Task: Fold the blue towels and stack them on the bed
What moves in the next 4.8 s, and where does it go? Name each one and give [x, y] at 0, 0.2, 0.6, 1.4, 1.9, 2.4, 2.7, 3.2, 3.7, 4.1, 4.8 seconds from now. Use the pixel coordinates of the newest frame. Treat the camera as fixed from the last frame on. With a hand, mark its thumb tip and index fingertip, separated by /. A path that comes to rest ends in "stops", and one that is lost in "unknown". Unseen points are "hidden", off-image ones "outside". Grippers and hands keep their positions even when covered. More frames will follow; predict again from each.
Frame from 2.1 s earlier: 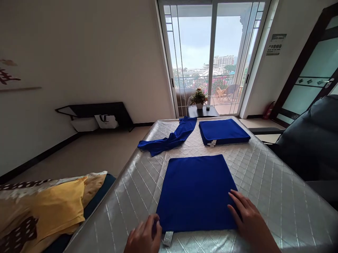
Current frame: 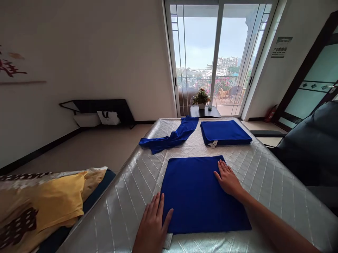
left hand: [169, 211]/[164, 194] [178, 206]/[171, 189] [220, 183]/[218, 170] [179, 166]/[174, 158] [178, 166]/[174, 158] [177, 165]/[174, 158] [204, 165]/[202, 158] [212, 167]/[209, 158] [180, 165]/[176, 157] stops

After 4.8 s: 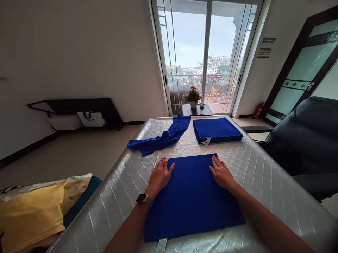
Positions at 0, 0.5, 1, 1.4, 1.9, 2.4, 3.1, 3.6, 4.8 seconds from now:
left hand: [174, 164]/[168, 158] [177, 164]/[173, 157] [216, 174]/[211, 163] [182, 173]/[177, 163] [174, 173]/[166, 163] [173, 173]/[167, 163] [186, 168]/[178, 159] [209, 163]/[204, 155] [179, 164]/[173, 156]

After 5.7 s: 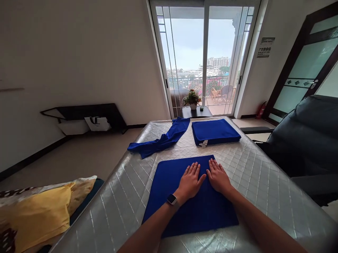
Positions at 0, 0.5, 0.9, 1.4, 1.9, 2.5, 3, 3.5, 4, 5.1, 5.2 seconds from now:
left hand: [205, 176]/[201, 165] [170, 177]/[164, 167] [170, 177]/[164, 167] [170, 177]/[164, 166] [214, 186]/[210, 172] [169, 186]/[164, 174] [169, 187]/[162, 174] [178, 191]/[174, 174] [208, 201]/[205, 181] [169, 211]/[164, 191] [178, 209]/[172, 188]

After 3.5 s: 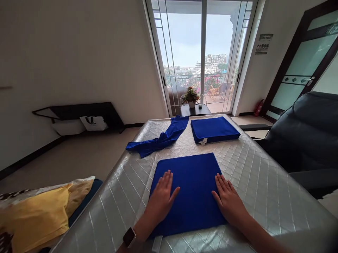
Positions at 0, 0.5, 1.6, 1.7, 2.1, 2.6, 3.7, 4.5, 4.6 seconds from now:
left hand: [179, 190]/[174, 173] [209, 198]/[205, 179] [170, 209]/[164, 190] [179, 207]/[172, 187] [223, 210]/[221, 187] [171, 214]/[165, 194] [165, 215]/[158, 196] [192, 174]/[186, 163] [181, 171]/[175, 162]
right hand: [211, 191]/[214, 177] [213, 193]/[214, 178] [213, 203]/[215, 186] [213, 203]/[215, 186] [215, 203]/[215, 188] [214, 204]/[217, 186] [206, 172]/[209, 161] stops

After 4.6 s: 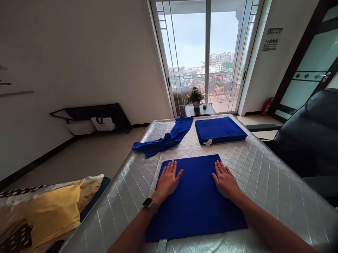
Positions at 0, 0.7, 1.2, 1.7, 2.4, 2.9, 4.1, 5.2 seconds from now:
left hand: [186, 173]/[180, 163] [173, 169]/[166, 161] [173, 169]/[166, 161] [211, 166]/[210, 161] [187, 168]/[183, 159] [176, 167]/[170, 159] [221, 168]/[216, 159] [174, 172]/[169, 162]
right hand: [212, 174]/[215, 163] [209, 163]/[212, 155] [210, 162]/[213, 154] [212, 162]/[213, 154] [211, 162]/[213, 154] [211, 163]/[212, 154] [214, 168]/[213, 157] [211, 166]/[213, 157]

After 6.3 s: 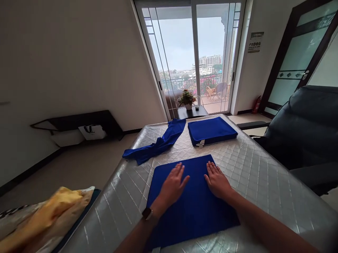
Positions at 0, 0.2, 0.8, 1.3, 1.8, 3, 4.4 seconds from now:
square blue towel with white tag: [186, 195] [186, 195] [186, 195] [186, 195] [186, 195] [188, 198] [187, 187]
left hand: [188, 177]/[184, 166] [209, 183]/[205, 170] [173, 187]/[168, 174] [169, 186]/[164, 174] [169, 185]/[164, 174] [159, 166]/[158, 168] [161, 159]/[160, 161]
right hand: [205, 175]/[207, 164] [207, 175]/[207, 164] [206, 175]/[208, 164] [206, 176]/[208, 164] [207, 179]/[208, 168] [211, 155]/[211, 156] [207, 149]/[207, 149]

